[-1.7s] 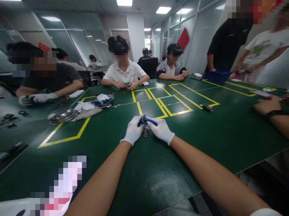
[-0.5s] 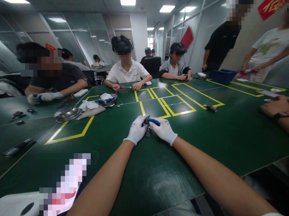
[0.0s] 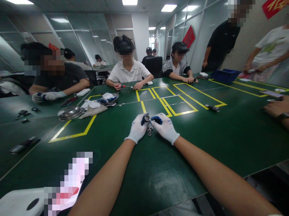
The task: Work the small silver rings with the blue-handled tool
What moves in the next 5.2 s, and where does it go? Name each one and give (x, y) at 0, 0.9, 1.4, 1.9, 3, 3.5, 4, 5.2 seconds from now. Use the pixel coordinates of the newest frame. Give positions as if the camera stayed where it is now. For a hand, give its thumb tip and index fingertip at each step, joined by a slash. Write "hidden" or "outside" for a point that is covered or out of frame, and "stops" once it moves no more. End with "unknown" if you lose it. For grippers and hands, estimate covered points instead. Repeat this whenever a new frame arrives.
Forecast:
black cylindrical part with metal end: (146, 119) (148, 121) (147, 120) (149, 122) (146, 121) (146, 121) (144, 119) (140, 120)
black cylindrical part with metal end: (213, 108) (213, 108) (213, 108) (213, 108) (213, 108) (213, 108) (213, 108) (173, 115)
left hand: (148, 121)/(148, 114) (149, 123)/(151, 116) (149, 123)/(150, 116) (149, 124)/(153, 117) (148, 123)/(150, 115) (148, 123)/(149, 116) (148, 120)/(146, 115) (142, 121)/(141, 115)
right hand: (152, 121)/(151, 120) (151, 120)/(148, 123) (152, 120)/(150, 122) (151, 121)/(151, 122) (150, 122)/(146, 121) (150, 122)/(146, 122) (158, 115)/(155, 112) (171, 116)/(171, 112)

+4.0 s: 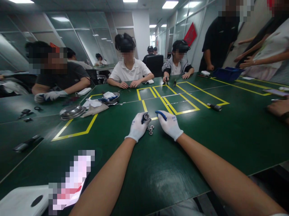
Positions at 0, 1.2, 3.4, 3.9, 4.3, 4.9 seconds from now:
black cylindrical part with metal end: (145, 118) (141, 119) hidden (35, 145) stops
black cylindrical part with metal end: (215, 107) (175, 114) (160, 116) (159, 115) (151, 120) (140, 117)
left hand: (149, 119)/(147, 114) (143, 119)/(143, 114) unknown
right hand: (160, 114)/(156, 111) (173, 115)/(172, 111) (161, 118)/(162, 113) (160, 118)/(160, 115) (152, 119)/(152, 118) (154, 127)/(152, 126)

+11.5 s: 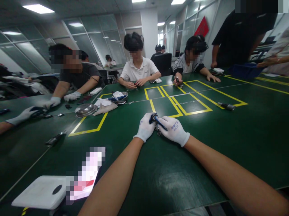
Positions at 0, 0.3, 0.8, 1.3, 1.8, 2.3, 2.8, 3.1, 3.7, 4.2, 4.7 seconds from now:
black cylindrical part with metal end: (227, 107) (227, 107) (227, 107) (227, 107) (227, 107) (227, 107) (227, 107) (227, 107) (227, 107) (221, 105) (217, 108)
right hand: (159, 125)/(156, 119) (159, 126)/(156, 119) (159, 125)/(156, 120) (159, 125)/(156, 120) (159, 126)/(156, 121) (158, 126)/(155, 122) (160, 126)/(156, 123) (159, 126)/(156, 126) (170, 116)/(168, 111) (214, 106)/(222, 102) (216, 110)/(218, 105)

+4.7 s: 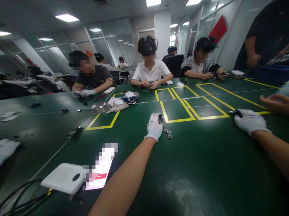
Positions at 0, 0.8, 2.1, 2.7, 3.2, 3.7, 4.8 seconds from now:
black cylindrical part with metal end: (160, 120) (158, 119) hidden (82, 128) (80, 128) (82, 128) (77, 129)
black cylindrical part with metal end: (235, 113) (176, 118) (181, 119) (181, 119) (180, 119) (181, 119) (179, 119)
left hand: (163, 122)/(162, 116) (160, 122)/(159, 119) (98, 125)/(94, 126) (88, 128)/(73, 129) (85, 128)/(71, 130) (86, 129)/(72, 130) (82, 132)/(71, 131)
right hand: (234, 116)/(236, 110) (176, 121)/(176, 117) (177, 124)/(176, 117) stops

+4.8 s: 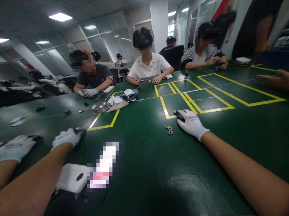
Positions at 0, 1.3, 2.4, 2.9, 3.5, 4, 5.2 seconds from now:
black cylindrical part with metal end: (178, 114) (179, 114) (178, 114) (178, 114) (173, 114) (171, 113) (159, 111)
right hand: (177, 119)/(177, 112) (178, 119)/(177, 112) (178, 119)/(178, 112) (180, 118)/(177, 113) (175, 113)/(175, 110) (175, 112)/(173, 111) (168, 126)/(166, 125)

